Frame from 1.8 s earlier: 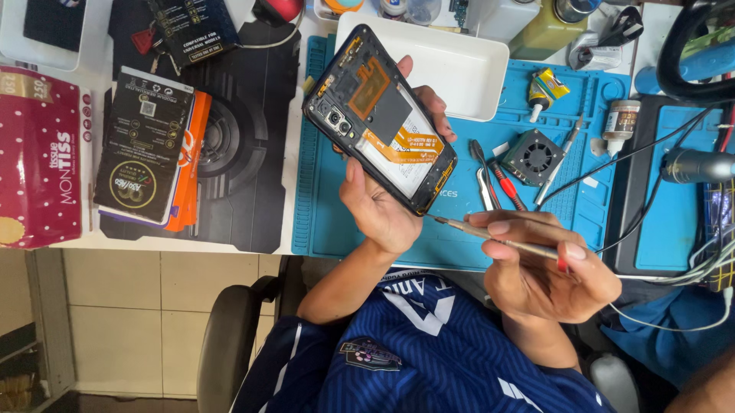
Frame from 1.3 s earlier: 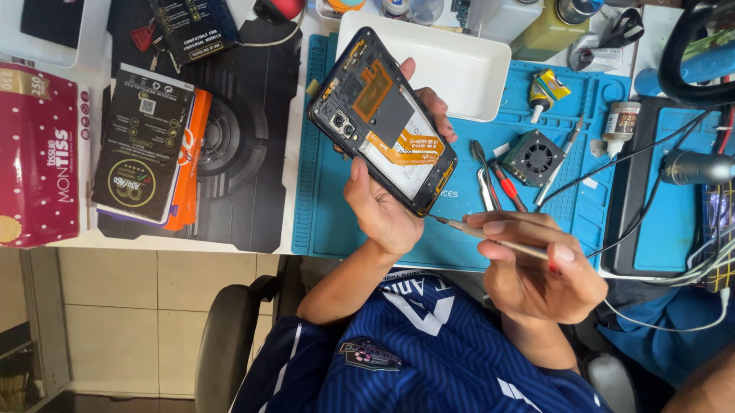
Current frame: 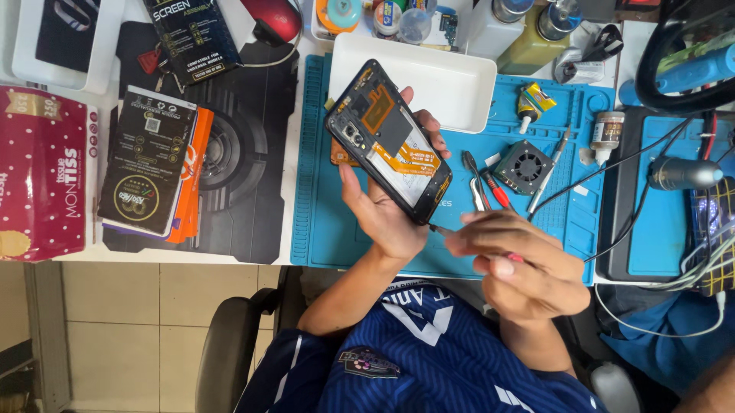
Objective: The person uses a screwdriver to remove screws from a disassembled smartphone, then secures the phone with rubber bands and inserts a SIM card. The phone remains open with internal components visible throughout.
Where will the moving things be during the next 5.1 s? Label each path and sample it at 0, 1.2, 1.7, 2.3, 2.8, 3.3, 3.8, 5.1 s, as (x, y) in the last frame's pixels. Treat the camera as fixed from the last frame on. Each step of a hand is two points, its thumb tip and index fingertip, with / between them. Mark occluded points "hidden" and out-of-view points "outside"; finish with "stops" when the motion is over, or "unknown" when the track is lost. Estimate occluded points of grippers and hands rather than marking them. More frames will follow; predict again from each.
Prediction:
black smartphone with open back: (388, 141) (393, 141) (425, 141) (481, 160) (480, 160) (493, 161) (478, 171) (507, 230)
silver screwdriver with red cap: (480, 244) (479, 239) (568, 196) (523, 167) (524, 162) (528, 160) (531, 159) hidden
left hand: (335, 163)/(406, 102) (341, 158)/(412, 99) (387, 151)/(446, 101) (489, 204)/(452, 123) (494, 197)/(444, 121) (463, 185)/(454, 131) (427, 167)/(445, 132) (458, 189)/(532, 227)
right hand: (477, 276)/(499, 248) (494, 250)/(525, 233) (566, 186)/(558, 179) (496, 193)/(501, 162) (509, 189)/(504, 165) (532, 169)/(503, 155) (524, 179)/(499, 163) (556, 264)/(526, 125)

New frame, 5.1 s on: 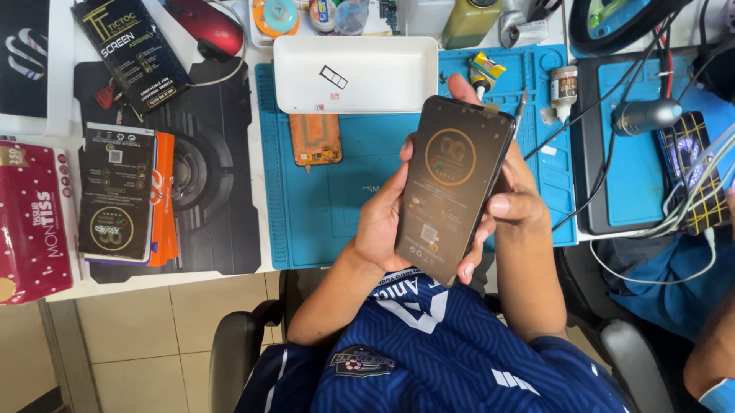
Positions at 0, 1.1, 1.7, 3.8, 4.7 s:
black smartphone with open back: (452, 187) (405, 187) (306, 190) (196, 202) (276, 181)
silver screwdriver with red cap: hidden (545, 157) (499, 130) hidden (492, 145)
left hand: (402, 159)/(477, 180) (438, 225)/(438, 202) (348, 211)/(337, 192) (187, 212)/(208, 185) (293, 187)/(301, 164)
right hand: (495, 206)/(450, 84) (536, 169)/(543, 120) (504, 140)/(509, 100) (164, 33)/(163, 21) (323, 124)/(312, 89)

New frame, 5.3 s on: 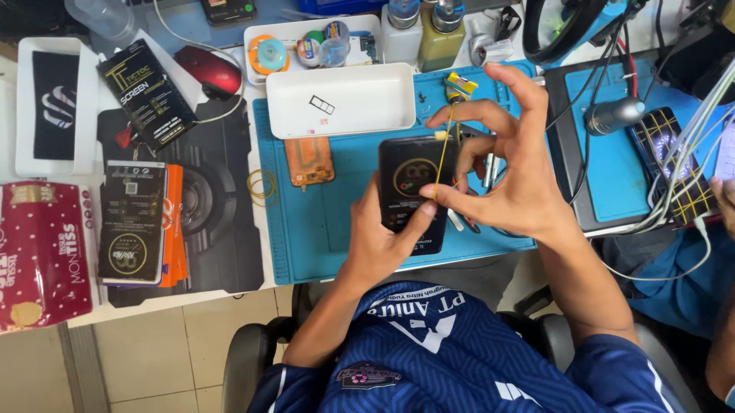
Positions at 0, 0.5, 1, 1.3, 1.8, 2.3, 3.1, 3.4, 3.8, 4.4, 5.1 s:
black smartphone with open back: (415, 195) (426, 194) (399, 162) (382, 157) (373, 158) (377, 166) (438, 175) (438, 174) (438, 171) (424, 172) (399, 171)
yellow rubber band: (443, 155) (455, 176) (423, 161) (404, 151) (393, 153) (399, 157) (414, 171) (416, 171) (417, 172) (403, 175) (377, 173)
left hand: (432, 202)/(414, 172) (441, 209)/(419, 176) (418, 175)/(393, 141) (402, 164)/(380, 138) (387, 160)/(371, 134) (389, 168)/(377, 149) (421, 176)/(413, 133) (413, 180)/(408, 141) (427, 189)/(410, 136) (277, 181)/(267, 172) (256, 184)/(251, 179)
right hand: (431, 193)/(492, 75) (437, 218)/(481, 84) (425, 228)/(461, 136) (419, 228)/(452, 169) (412, 230)/(430, 182) (413, 217)/(408, 198) (480, 188)/(419, 180) (483, 179)/(407, 186) (486, 178)/(409, 184) (473, 178)/(384, 201) (442, 182)/(366, 195)

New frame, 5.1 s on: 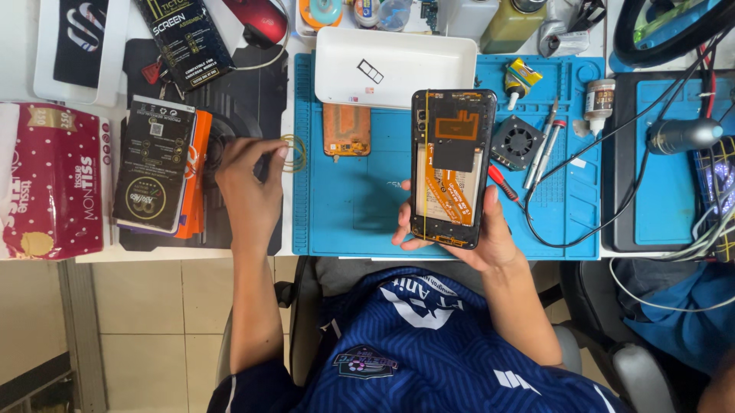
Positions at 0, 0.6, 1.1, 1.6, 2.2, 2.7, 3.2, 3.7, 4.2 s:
black smartphone with open back: (451, 168) (444, 167) (449, 174) (450, 179) (443, 179) (439, 181) (458, 178) (466, 159) (467, 157)
yellow rubber band: (426, 165) (420, 161) (447, 163) (473, 164) (462, 163) (457, 174) (478, 170) (486, 152) (488, 153)
yellow rubber band: hidden (309, 146) (408, 154) (418, 162) (429, 158) (424, 149) (447, 166) (454, 155) (454, 151)
left hand: (287, 150)/(283, 144) (308, 146)/(296, 119) (427, 182)/(336, 55) (438, 187)/(309, 88) (442, 191)/(338, 82) (435, 172)/(360, 73) (454, 220)/(407, 103) (455, 219)/(403, 118) (440, 206)/(406, 130)
right hand: (502, 191)/(405, 184) (478, 198)/(406, 175) (441, 227)/(444, 164) (453, 201)/(475, 177) (461, 202)/(475, 186) (468, 192)/(452, 185) (487, 180)/(469, 173) (492, 164)/(470, 166) (491, 167)/(474, 157)

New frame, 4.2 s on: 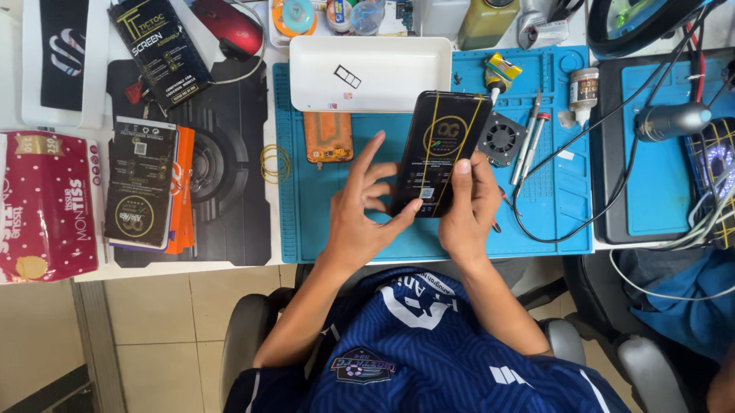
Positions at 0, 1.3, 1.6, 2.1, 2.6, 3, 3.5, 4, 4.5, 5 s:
black smartphone with open back: (441, 155) (399, 188) (426, 166) (414, 170) (423, 158) (415, 162) (395, 182) (388, 202) (374, 187) (376, 193)
yellow rubber band: (463, 149) (419, 181) (447, 158) (435, 162) (442, 150) (434, 155) (417, 175) (409, 197) (393, 182) (395, 187)
yellow rubber band: (428, 149) (389, 190) (416, 166) (405, 170) (411, 159) (403, 162) (386, 184) (379, 203) (365, 190) (367, 196)
yellow rubber band: hidden hidden hidden hidden hidden hidden hidden (400, 118) (369, 103) (411, 151)
left hand: (418, 205)/(377, 133) (391, 176)/(375, 107) (413, 257)/(364, 132) (411, 250)/(358, 139) (271, 168)/(260, 159) (263, 159)/(260, 161) (312, 149)/(333, 134) (334, 124)/(408, 132) (316, 113)/(373, 109) (311, 116)/(394, 100)
right hand: (466, 163)/(450, 154) (426, 183)/(409, 180) (454, 163)/(432, 158) (443, 170)/(425, 166) (448, 161)/(429, 156) (444, 167)/(423, 164) (425, 183)/(407, 178) (414, 211)/(400, 192) (408, 258)/(417, 183) (420, 252)/(421, 189)

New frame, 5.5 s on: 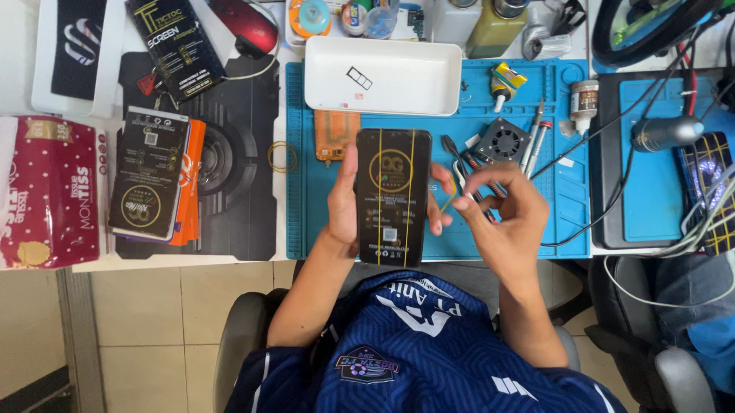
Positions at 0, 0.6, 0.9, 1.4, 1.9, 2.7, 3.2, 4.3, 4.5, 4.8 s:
black smartphone with open back: (392, 197) (399, 199) (411, 199) (418, 209) (445, 214) (416, 206) (452, 222) (414, 211) stops
yellow rubber band: (410, 197) (416, 198) (428, 203) hidden hidden (436, 207) hidden hidden hidden hidden
yellow rubber band: (380, 197) (390, 198) (407, 199) hidden hidden (402, 209) hidden hidden hidden hidden
yellow rubber band: (452, 193) (523, 182) (542, 167) (518, 163) (444, 224) (415, 196) hidden hidden hidden hidden
yellow rubber band: hidden hidden hidden hidden hidden (536, 231) (484, 214) (409, 211) stops
left hand: (343, 143)/(429, 147) (356, 145)/(442, 161) (401, 158)/(448, 181) (421, 187)/(450, 181) (456, 220)/(435, 158) (368, 182)/(444, 149) (437, 245)/(443, 170) (411, 227)/(409, 164) (404, 228)/(405, 168) (411, 226)/(416, 165)
right hand: (459, 202)/(466, 191) (538, 181)/(532, 180) (538, 166)/(538, 157) (522, 169)/(545, 91) (466, 250)/(457, 130) (545, 238)/(600, 134) (477, 246)/(527, 150) (423, 230)/(418, 206) (433, 224)/(430, 206) (427, 231)/(427, 209)

